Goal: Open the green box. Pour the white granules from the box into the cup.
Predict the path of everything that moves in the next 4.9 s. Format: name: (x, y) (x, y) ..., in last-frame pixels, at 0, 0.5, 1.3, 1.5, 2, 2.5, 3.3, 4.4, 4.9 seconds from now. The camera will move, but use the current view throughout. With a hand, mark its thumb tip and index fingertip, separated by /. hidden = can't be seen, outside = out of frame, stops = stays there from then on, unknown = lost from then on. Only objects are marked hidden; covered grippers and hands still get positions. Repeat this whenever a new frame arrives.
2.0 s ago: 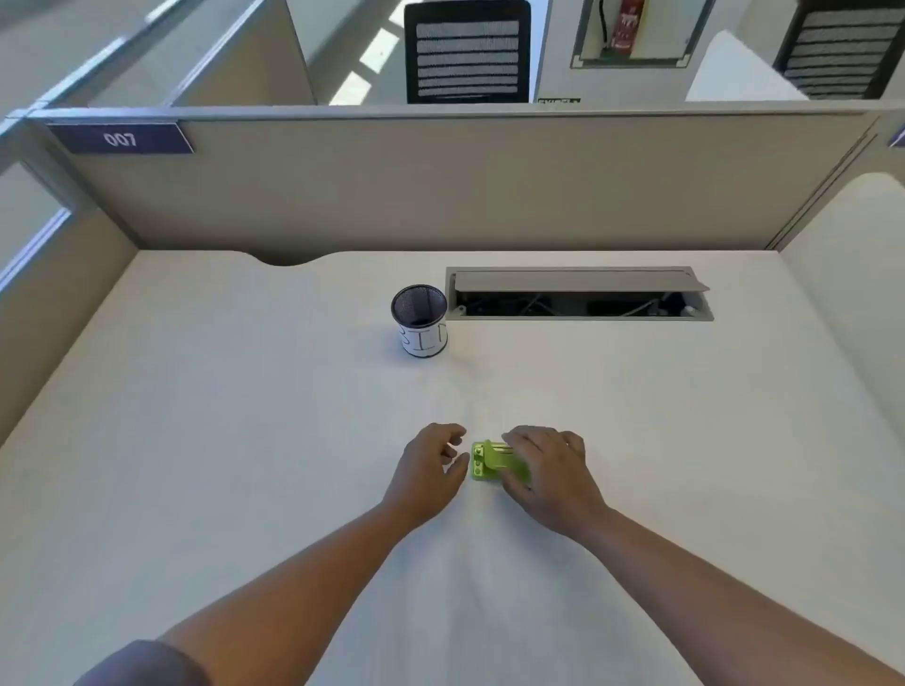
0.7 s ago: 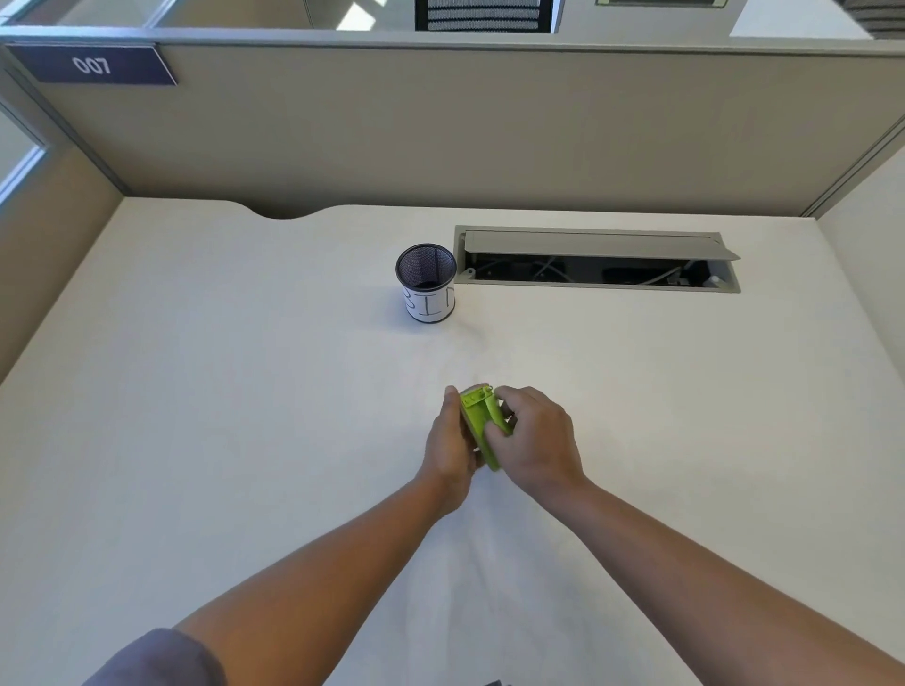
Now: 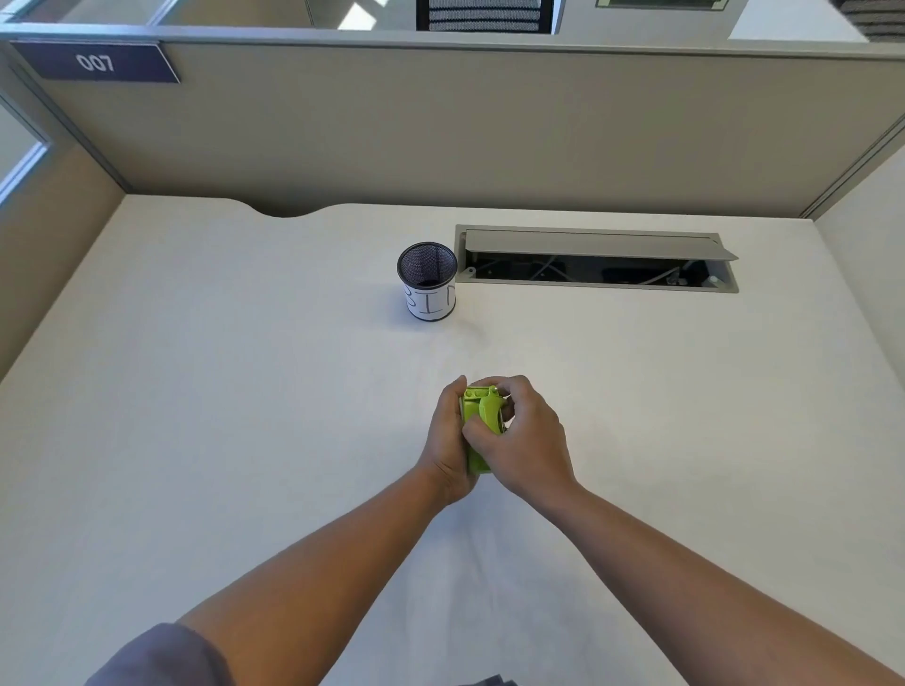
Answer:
green hole punch (box top): (481, 421) (484, 419) (481, 415) (480, 415) (483, 416) (509, 398) (520, 399) (530, 394) (541, 408)
clear plastic tray: hidden hidden hidden hidden (462, 414) (475, 417) (458, 418) (457, 415) (437, 390)
left hand: (464, 382)/(507, 398) (471, 383)/(498, 396) (463, 382)/(497, 396) (463, 379)/(497, 397) (465, 375)/(509, 392) (454, 369)/(506, 379) (444, 371)/(489, 386) (441, 369)/(485, 379) (416, 351)/(458, 355)
right hand: (467, 422)/(484, 389) (468, 425)/(492, 399) (469, 420)/(493, 397) (467, 419)/(491, 394) (480, 404)/(496, 389) (510, 369)/(498, 371) (521, 378)/(524, 363) (514, 395)/(535, 371) (479, 406)/(479, 398)

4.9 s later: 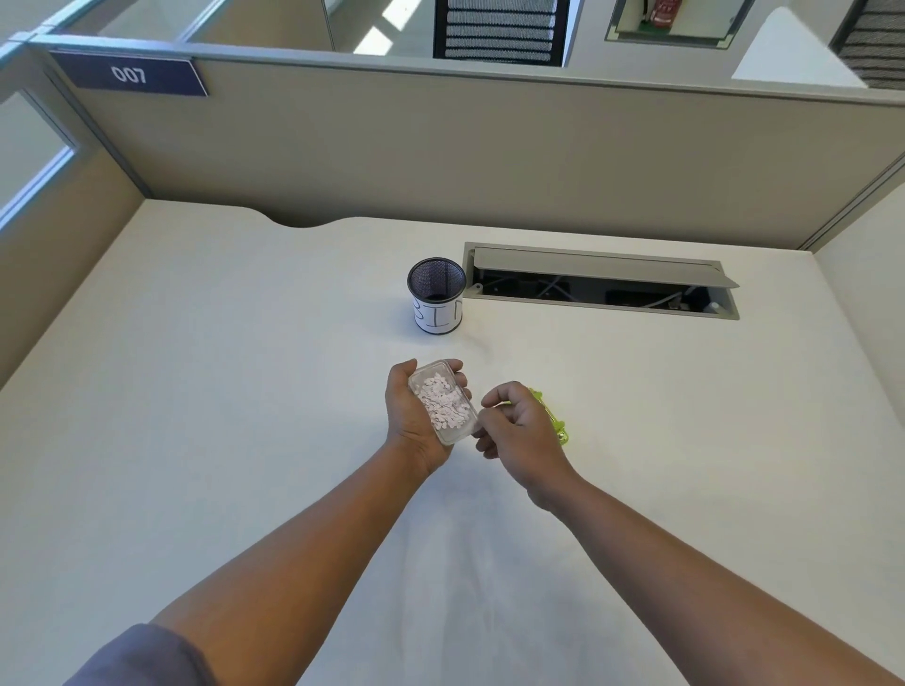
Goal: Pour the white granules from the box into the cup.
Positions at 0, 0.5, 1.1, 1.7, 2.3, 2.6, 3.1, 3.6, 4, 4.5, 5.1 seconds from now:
clear plastic tray: (443, 402) (465, 383) (466, 355) (463, 277) (437, 279) (430, 277) (436, 285) (445, 271) (451, 266) (474, 272) (476, 353)
left hand: (423, 363)/(464, 369) (437, 357)/(454, 354) (428, 333)/(447, 329) (448, 308)/(408, 246) (450, 297)/(427, 254) (450, 298)/(426, 251) (450, 298)/(426, 252) (448, 298)/(425, 252) (448, 298)/(424, 252) (452, 305)/(428, 258) (463, 363)/(466, 355)
right hand: (483, 419)/(483, 412) (506, 380)/(497, 377) (474, 383)/(493, 341) (474, 294)/(492, 256) (457, 273)/(443, 244) (456, 281)/(449, 279) (470, 289)/(465, 291) (470, 278)/(466, 278) (475, 274)/(476, 271) (490, 295)/(501, 288) (490, 385)/(503, 364)

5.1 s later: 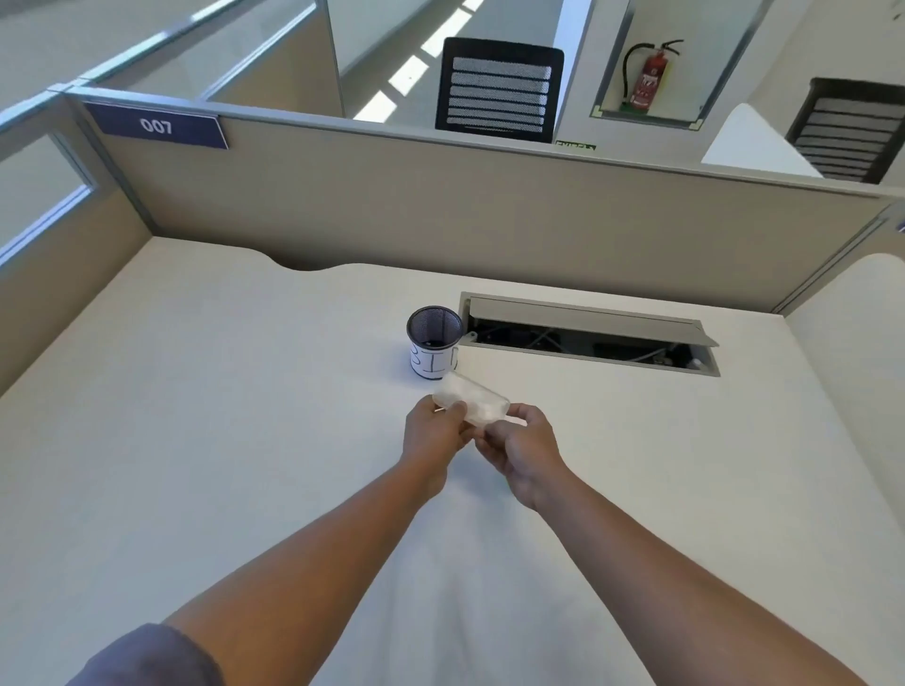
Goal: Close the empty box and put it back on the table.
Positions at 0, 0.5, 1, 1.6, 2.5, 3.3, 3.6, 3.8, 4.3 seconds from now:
green hole punch (box top): (522, 469) (520, 469) (517, 453) (507, 459) (500, 464) (499, 466) (482, 446) (483, 442) (483, 453)
clear plastic tray: (471, 400) (468, 445) (467, 476) (471, 473) hidden hidden hidden hidden hidden
left hand: (458, 410)/(461, 402) (454, 452)/(456, 447) (456, 467)/(460, 460) (462, 473)/(474, 461) (501, 474)/(507, 452) (487, 476)/(498, 448) (479, 462)/(472, 436) (481, 462)/(470, 439) (476, 476)/(473, 437)
right hand: (484, 432)/(497, 412) (524, 465)/(525, 449) (514, 475)/(525, 441) (511, 456)/(504, 433) (498, 452)/(499, 435) (502, 441)/(502, 430) (515, 472)/(503, 454) (492, 481)/(498, 452) (502, 493)/(501, 451)

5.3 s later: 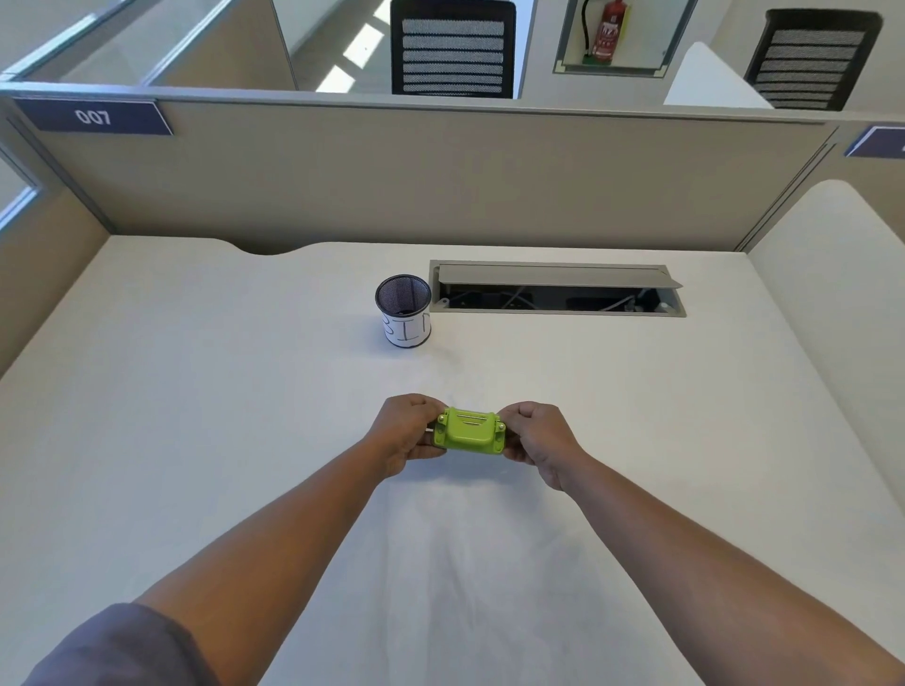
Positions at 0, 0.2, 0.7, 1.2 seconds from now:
left hand: (438, 412)/(447, 415) (438, 411)/(449, 413) (458, 454)/(457, 409) (458, 444)/(460, 412)
right hand: (501, 416)/(497, 423) (503, 416)/(498, 424) (505, 455)/(500, 421) (496, 440)/(491, 410)

